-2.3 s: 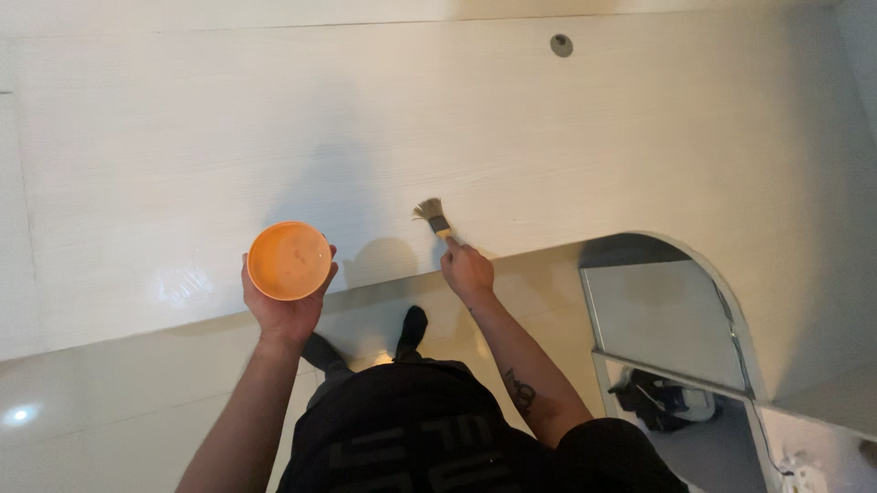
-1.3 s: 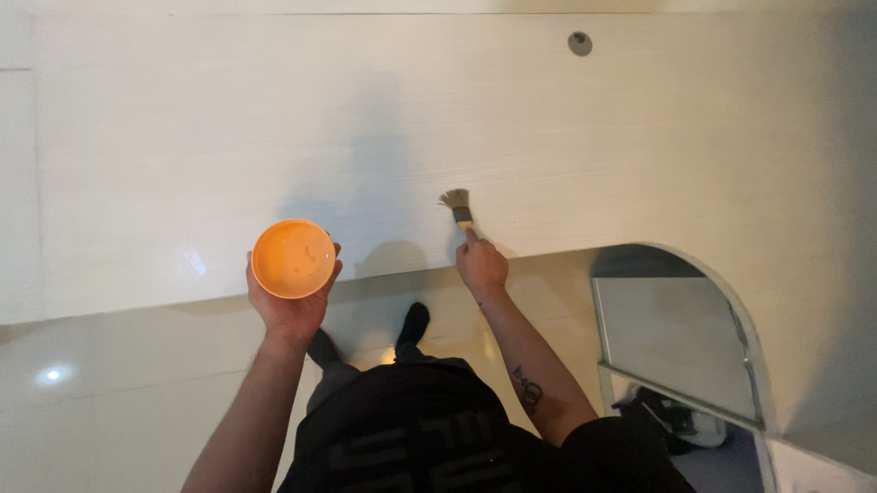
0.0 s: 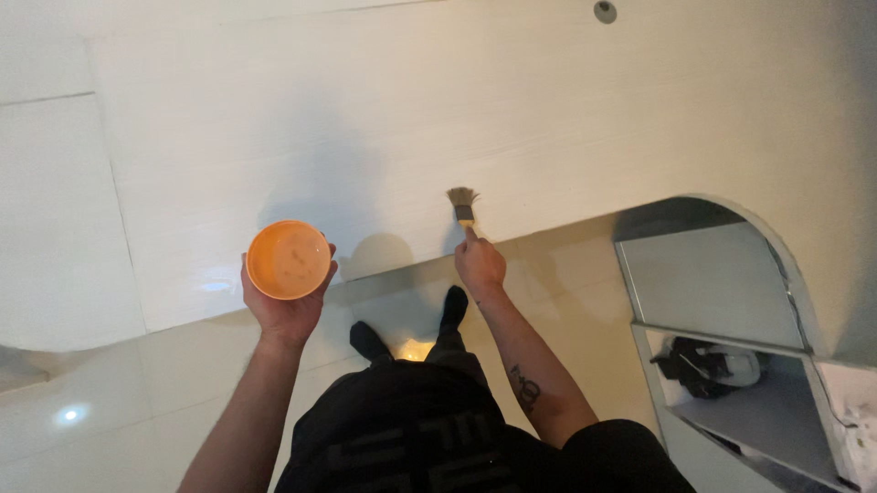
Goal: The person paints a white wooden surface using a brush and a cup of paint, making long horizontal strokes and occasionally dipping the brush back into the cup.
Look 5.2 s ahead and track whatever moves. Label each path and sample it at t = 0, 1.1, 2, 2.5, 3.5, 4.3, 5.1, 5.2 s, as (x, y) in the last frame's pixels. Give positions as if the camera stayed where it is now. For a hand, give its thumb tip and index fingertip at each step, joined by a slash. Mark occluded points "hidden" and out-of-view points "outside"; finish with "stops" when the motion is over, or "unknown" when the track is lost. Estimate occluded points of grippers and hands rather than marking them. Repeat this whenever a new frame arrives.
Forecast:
orange plastic cup: (289, 260) (289, 265) (293, 270) (279, 280) (263, 282) (277, 264) (245, 264) (247, 266)
wooden-handled paintbrush: (465, 216) (452, 228) (462, 217) (458, 204) (462, 194) (477, 208) (432, 223) (431, 226)
left hand: (244, 253)/(293, 229) (245, 261)/(291, 237) (249, 268)/(295, 240) (230, 282)/(275, 249) (216, 288)/(260, 252) (231, 261)/(277, 232) (198, 257)/(250, 233) (200, 259)/(252, 234)
right hand: (463, 243)/(468, 229) (460, 259)/(460, 242) (470, 246)/(471, 230) (467, 232)/(467, 217) (463, 221)/(467, 210) (474, 237)/(482, 220) (428, 255)/(436, 236) (427, 259)/(435, 240)

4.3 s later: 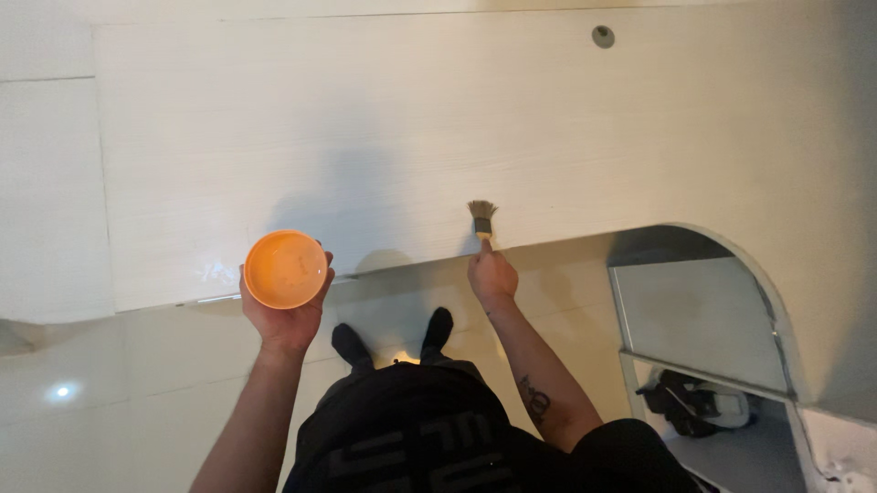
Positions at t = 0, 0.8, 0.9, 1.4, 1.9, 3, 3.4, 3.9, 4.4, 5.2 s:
orange plastic cup: (285, 270) (253, 268) (255, 269) (277, 278) (304, 273) (321, 265) (311, 263) (306, 254) (286, 261) (287, 273)
wooden-handled paintbrush: (482, 227) (437, 239) (435, 242) (446, 253) (457, 260) (487, 239) (494, 245) (494, 256) (475, 263) (458, 267)
left hand: (241, 264)/(288, 238) (209, 258)/(261, 238) (211, 260)/(262, 239) (236, 270)/(285, 249) (265, 266)/(312, 245) (280, 260)/(327, 236) (271, 254)/(320, 235) (265, 241)/(316, 227) (246, 246)/(298, 233) (247, 260)/(298, 245)
right hand: (477, 256)/(486, 240) (431, 270)/(440, 252) (429, 274)/(439, 256) (448, 287)/(452, 268) (468, 292)/(467, 276) (492, 270)/(494, 253) (493, 275)/(499, 260) (486, 285)/(495, 270) (468, 292)/(477, 276) (452, 298)/(460, 282)

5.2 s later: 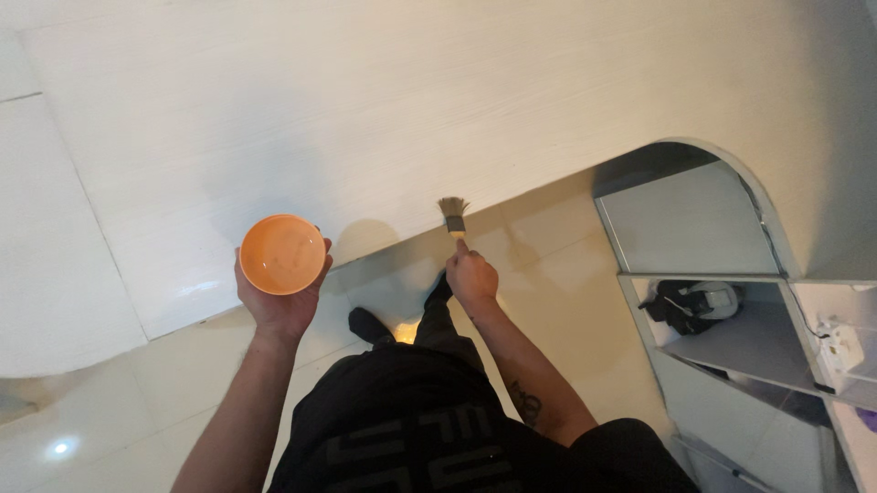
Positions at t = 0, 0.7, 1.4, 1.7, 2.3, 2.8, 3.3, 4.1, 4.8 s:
orange plastic cup: (282, 255) (270, 282) (240, 297) (231, 301) (213, 312) (210, 322) (183, 337) (140, 295) (136, 291)
wooden-handled paintbrush: (455, 225) (431, 229) (394, 226) (382, 223) (372, 210) (363, 202) (352, 192) (357, 180) (361, 180)
left hand: (238, 247)/(288, 223) (223, 281)/(270, 249) (187, 307)/(232, 264) (180, 312)/(223, 268) (166, 324)/(201, 280) (164, 340)/(195, 293) (134, 360)/(164, 308) (80, 306)/(132, 263) (74, 301)/(130, 259)
right hand: (454, 257)/(459, 240) (438, 262)/(440, 242) (408, 257)/(406, 238) (398, 254)/(395, 235) (389, 238)/(385, 220) (381, 228)/(380, 211) (367, 216)/(368, 200) (362, 210)/(368, 195) (363, 210)/(371, 191)

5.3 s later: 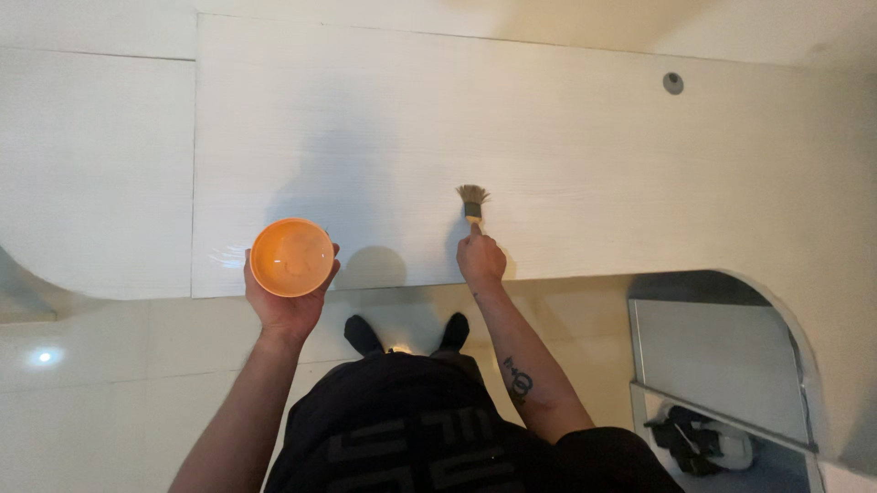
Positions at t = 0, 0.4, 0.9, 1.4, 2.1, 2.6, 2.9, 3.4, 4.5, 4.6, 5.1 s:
orange plastic cup: (292, 257) (309, 261) (319, 269) (319, 273) (304, 300) (305, 318) (311, 336) (321, 366) (301, 353) (298, 353) (291, 346)
wooden-handled paintbrush: (473, 212) (474, 212) (464, 209) (457, 197) (454, 184) (454, 175) (456, 164) (452, 145) (441, 164) (439, 169) (427, 192)
left hand: (246, 251)/(295, 227) (266, 251)/(315, 230) (278, 268)/(321, 241) (275, 274)/(317, 244) (263, 308)/(299, 271) (262, 330)/(297, 287) (270, 355)/(297, 308) (283, 392)/(304, 342) (258, 373)/(288, 324) (254, 372)/(284, 324) (247, 362)/(279, 317)
right hand: (468, 238)/(474, 226) (470, 240)/(476, 226) (466, 238)/(469, 223) (463, 225)/(464, 211) (459, 210)/(460, 196) (461, 198)/(460, 185) (464, 187)/(464, 174) (460, 166)/(461, 157) (450, 185)/(448, 174) (447, 191)/(447, 181) (438, 216)/(436, 204)

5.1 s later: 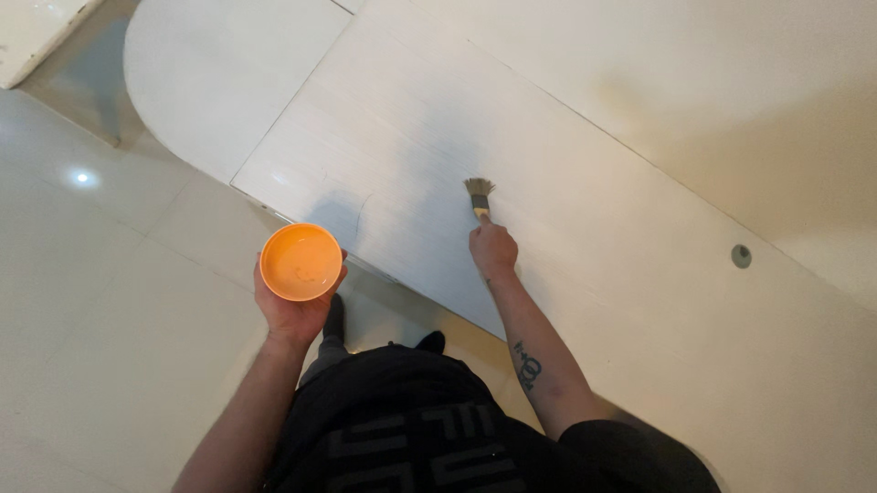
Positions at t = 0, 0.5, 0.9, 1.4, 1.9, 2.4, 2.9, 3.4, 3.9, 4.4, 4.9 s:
orange plastic cup: (300, 262) (299, 259) (295, 267) (299, 282) (290, 310) (309, 252) (369, 198) (401, 193) (438, 196) (464, 226) (474, 238)
wooden-handled paintbrush: (480, 204) (467, 212) (444, 210) (434, 198) (422, 191) (460, 198) (506, 226) (539, 255) (567, 290) (578, 267) (530, 260)
left hand: (258, 253)/(305, 232) (253, 254)/(304, 233) (250, 260)/(300, 238) (256, 280)/(302, 252) (246, 317)/(286, 282) (270, 243)/(317, 223) (333, 178)/(384, 174) (371, 169)/(420, 172) (409, 168)/(457, 178) (439, 196)/(483, 208) (450, 208)/(490, 215)
right hand: (478, 229)/(482, 219) (464, 239)/(470, 226) (445, 236)/(448, 223) (438, 225)/(440, 211) (429, 216)/(432, 208) (461, 226)/(465, 213) (501, 256)/(507, 243) (527, 281)/(536, 269) (553, 311)/(562, 301) (562, 304)/(577, 286) (533, 309)/(540, 281)

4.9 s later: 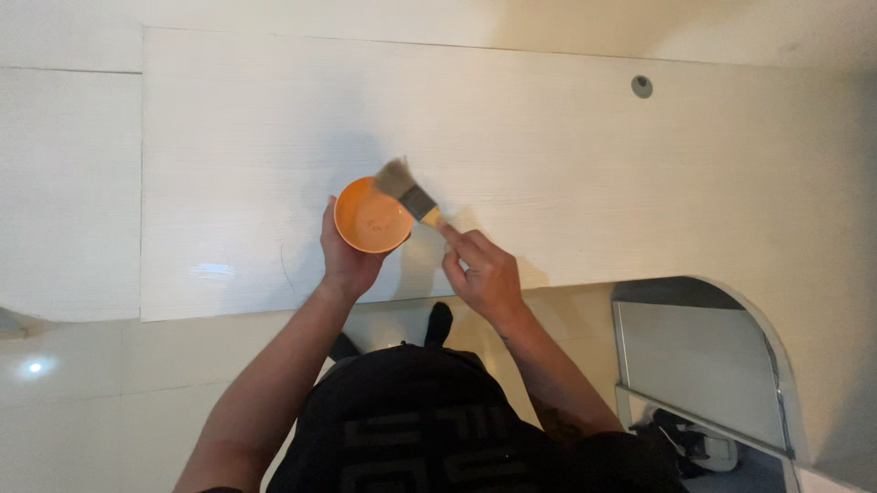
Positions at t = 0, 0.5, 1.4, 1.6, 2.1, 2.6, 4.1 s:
orange plastic cup: (373, 215) (379, 218) (315, 208) (292, 206) (246, 214) (224, 204) (227, 192)
wooden-handled paintbrush: (422, 207) (392, 231) (422, 177) (447, 163) (467, 176) (460, 154) (471, 133)
left hand: (332, 199)/(375, 186) (335, 201)/(384, 193) (270, 193)/(320, 180) (242, 196)/(295, 178) (193, 212)/(242, 185) (173, 208)/(219, 175) (174, 193)/(225, 162)
right hand: (451, 249)/(440, 220) (426, 266)/(412, 241) (442, 221)/(439, 195) (459, 201)/(459, 179) (472, 196)/(475, 183) (464, 172)/(465, 164) (472, 154)/(475, 149)

